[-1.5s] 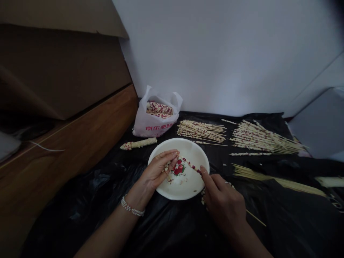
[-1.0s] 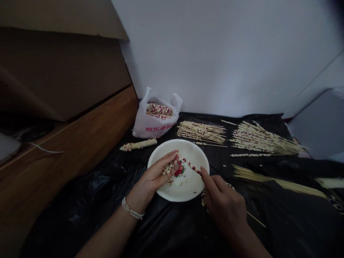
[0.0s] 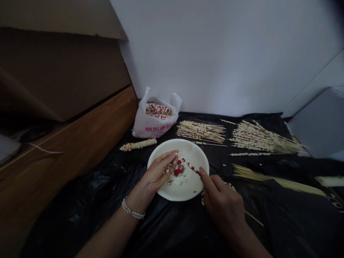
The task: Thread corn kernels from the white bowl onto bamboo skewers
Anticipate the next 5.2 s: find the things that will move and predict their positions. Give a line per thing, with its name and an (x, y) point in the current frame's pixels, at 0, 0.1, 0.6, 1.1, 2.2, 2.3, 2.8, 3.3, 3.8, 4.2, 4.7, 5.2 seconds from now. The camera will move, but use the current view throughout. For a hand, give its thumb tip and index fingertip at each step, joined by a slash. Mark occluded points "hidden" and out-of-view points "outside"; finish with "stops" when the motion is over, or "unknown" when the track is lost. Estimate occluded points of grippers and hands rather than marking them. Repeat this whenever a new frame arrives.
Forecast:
left hand: (177, 155)/(176, 151) (177, 155)/(177, 151) (176, 157)/(174, 151) (175, 156)/(173, 151) (175, 159)/(176, 155) (175, 159)/(176, 154) (176, 158)/(176, 155) (178, 158)/(177, 154) (182, 160)/(183, 157) (181, 160)/(183, 156) (174, 158)/(177, 150) (174, 155)/(174, 150)

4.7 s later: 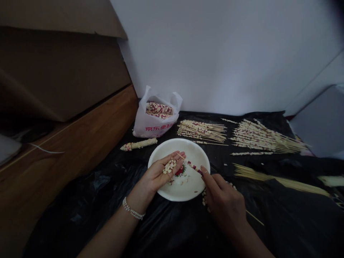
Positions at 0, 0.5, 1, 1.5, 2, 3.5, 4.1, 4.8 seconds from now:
left hand: (175, 158)/(178, 150) (175, 155)/(175, 150) (178, 157)/(178, 152) (176, 156)/(176, 149) (176, 157)/(176, 150) (180, 157)/(182, 156) (176, 167)/(179, 151) (175, 156)/(176, 150)

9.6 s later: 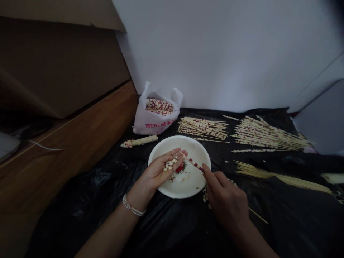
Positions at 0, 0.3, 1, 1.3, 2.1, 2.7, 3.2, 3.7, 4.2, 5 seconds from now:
left hand: (176, 159)/(180, 148) (174, 156)/(176, 147) (176, 156)/(177, 148) (174, 153)/(176, 146) (175, 155)/(173, 145) (178, 156)/(176, 146) (178, 156)/(178, 149) (183, 157)/(182, 153) (172, 159)/(175, 151) (175, 153)/(177, 146)

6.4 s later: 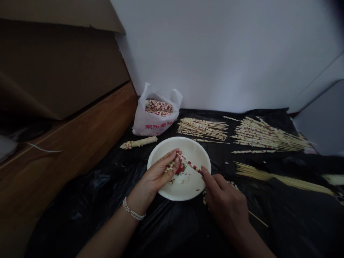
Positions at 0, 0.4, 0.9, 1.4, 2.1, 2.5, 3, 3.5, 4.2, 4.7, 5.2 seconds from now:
left hand: (176, 155)/(176, 148) (175, 156)/(174, 147) (179, 157)/(177, 151) (178, 155)/(178, 151) (181, 155)/(183, 153) (180, 158)/(181, 152) (178, 159)/(178, 147) (172, 154)/(179, 149) (175, 153)/(177, 146) (176, 154)/(175, 147) (177, 154)/(177, 149)

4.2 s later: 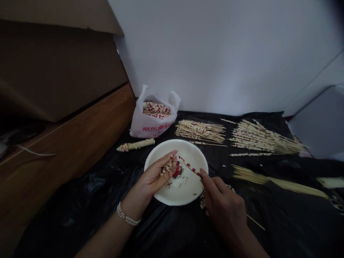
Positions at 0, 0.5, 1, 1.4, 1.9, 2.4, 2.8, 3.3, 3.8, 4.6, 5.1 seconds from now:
left hand: (173, 156)/(174, 149) (173, 156)/(173, 150) (175, 156)/(174, 152) (175, 157)/(175, 152) (174, 158)/(173, 151) (176, 158)/(175, 153) (176, 159)/(176, 154) (176, 159)/(178, 152) (175, 166)/(176, 148) (174, 157)/(175, 151) (173, 156)/(174, 151)

